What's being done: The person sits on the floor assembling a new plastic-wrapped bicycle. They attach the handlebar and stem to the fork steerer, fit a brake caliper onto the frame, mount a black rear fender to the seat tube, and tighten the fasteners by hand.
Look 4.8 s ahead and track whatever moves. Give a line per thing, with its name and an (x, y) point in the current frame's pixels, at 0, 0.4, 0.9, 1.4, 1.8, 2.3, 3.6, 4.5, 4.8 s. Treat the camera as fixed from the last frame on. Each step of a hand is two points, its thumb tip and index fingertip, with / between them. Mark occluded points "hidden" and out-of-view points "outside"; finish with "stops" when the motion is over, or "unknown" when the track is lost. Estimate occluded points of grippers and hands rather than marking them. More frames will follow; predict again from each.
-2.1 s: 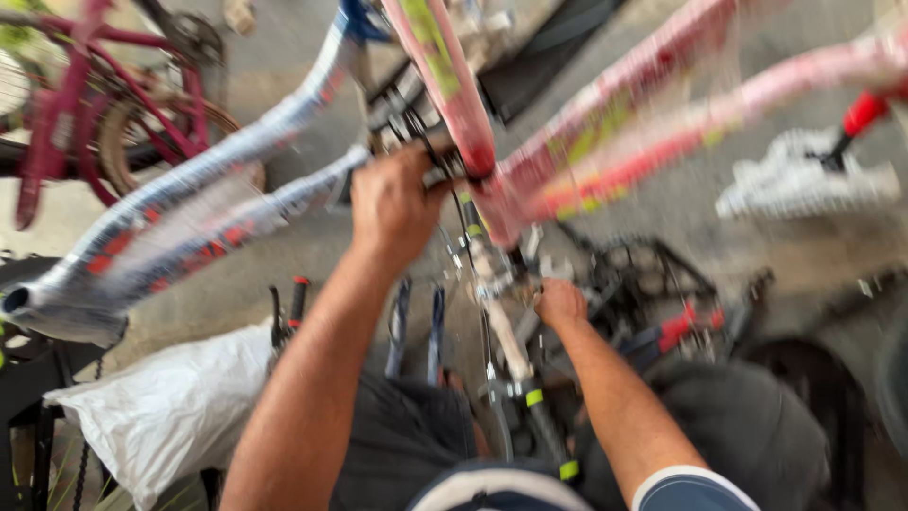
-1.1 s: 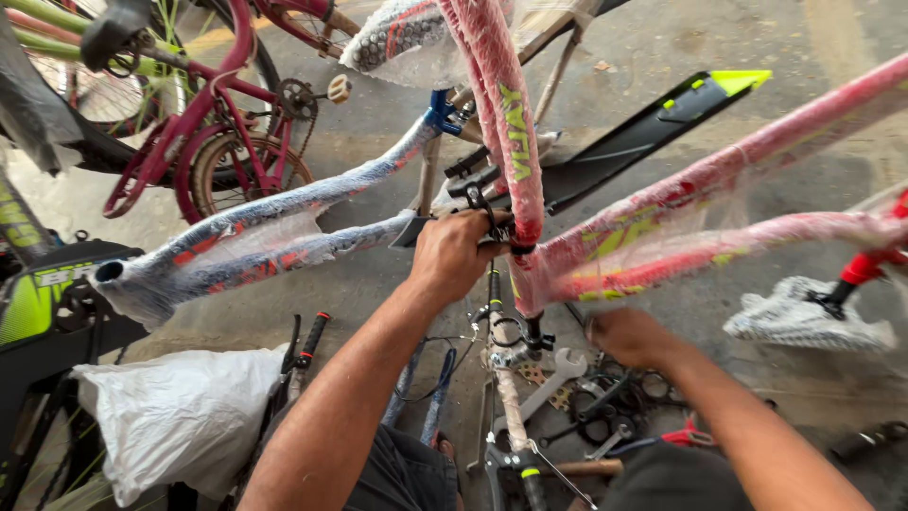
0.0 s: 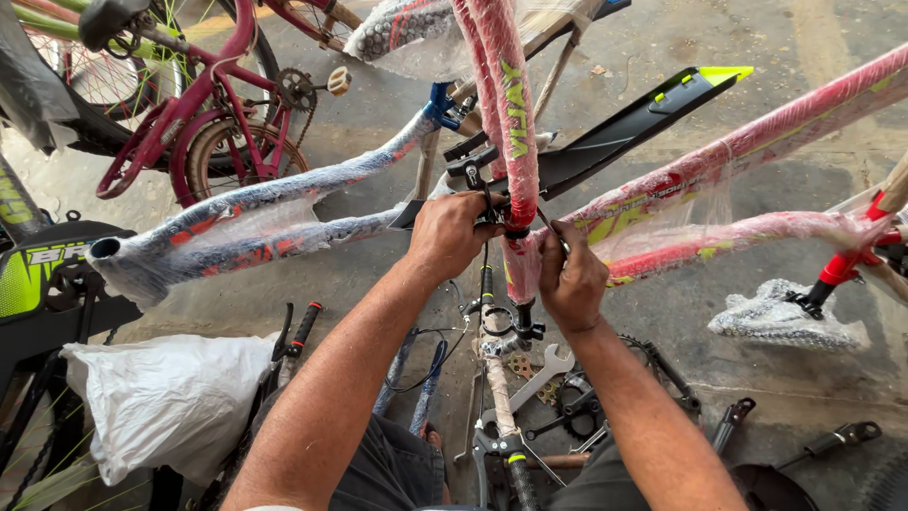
small metal wrench: (553, 231) (575, 240) (548, 224) (543, 223) (553, 220) (542, 224) (539, 199) (542, 219) (552, 210)
right hand: (552, 226)/(556, 214) (565, 235)/(563, 232) (552, 242)/(556, 227) (546, 237)/(548, 222) (558, 228)/(561, 217) (551, 245)/(552, 228) (549, 208)/(553, 217) (548, 225)/(552, 214) (561, 216)/(563, 210)

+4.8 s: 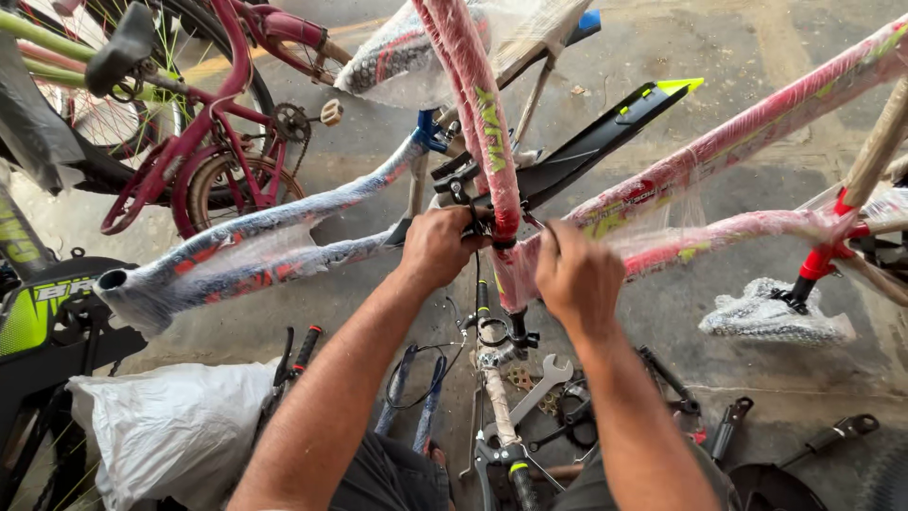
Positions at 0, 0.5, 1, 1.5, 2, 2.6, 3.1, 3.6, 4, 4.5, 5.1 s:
small metal wrench: (536, 223) (529, 234) (534, 225) (526, 222) (527, 236) (529, 235) (532, 222) (527, 220) (528, 233) (528, 208) (525, 238)
right hand: (544, 228)/(546, 223) (540, 259)/(542, 244) (542, 225)/(543, 222) (530, 227)/(533, 225) (536, 256)/(539, 243) (539, 252)/(543, 242) (536, 222)/(539, 222) (527, 224)/(532, 224) (536, 250)/(539, 237) (529, 215)/(534, 220) (532, 261)/(536, 245)

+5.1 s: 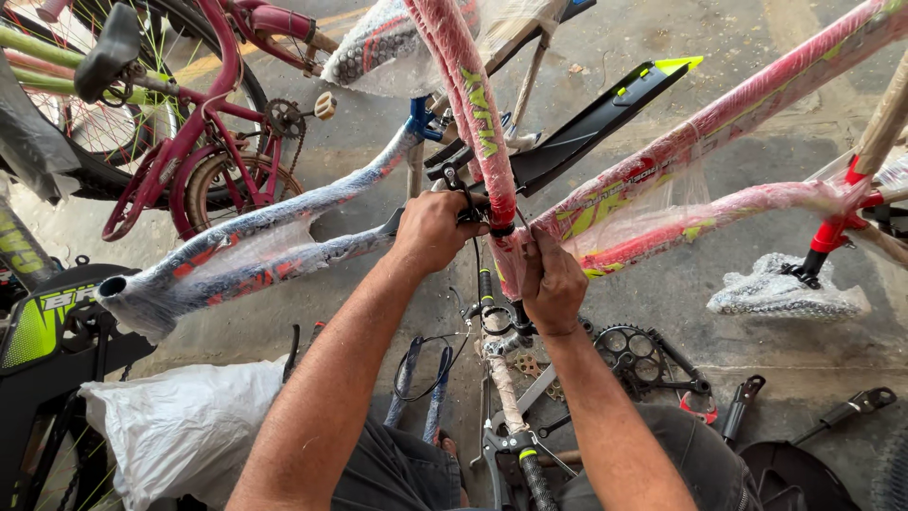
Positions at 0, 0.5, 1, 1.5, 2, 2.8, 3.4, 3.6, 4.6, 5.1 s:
small metal wrench: (525, 223) (533, 217) (526, 206) (525, 220) (527, 216) (523, 223) (532, 221) (524, 223) (530, 190) (524, 215)
right hand: (533, 246)/(536, 230) (540, 224)/(540, 217) (527, 211)/(532, 208) (537, 241)/(536, 227) (540, 224)/(538, 218) (531, 242)/(532, 227) (542, 234)/(541, 222) (531, 247)/(532, 228) (531, 196)/(530, 190) (529, 221)/(531, 212)

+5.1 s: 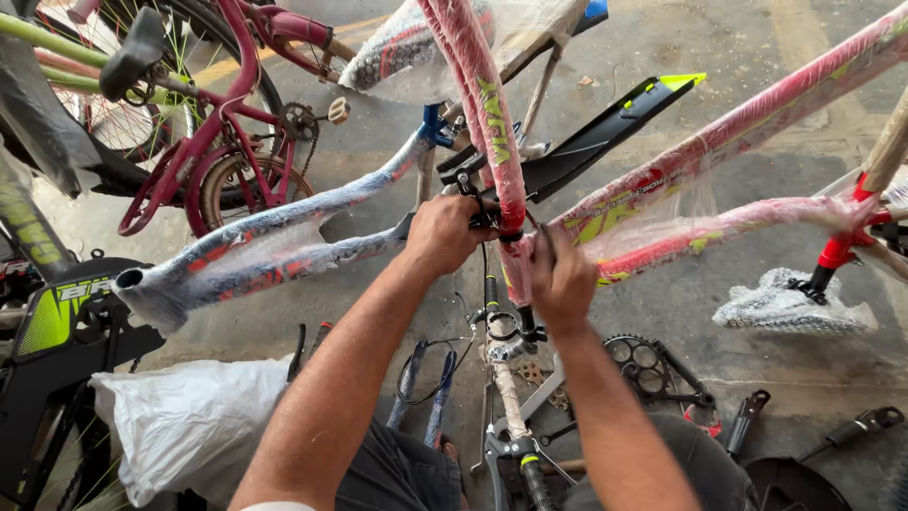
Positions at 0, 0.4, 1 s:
right hand: (538, 228)/(540, 219) (547, 242)/(545, 231) (547, 245)/(546, 233)

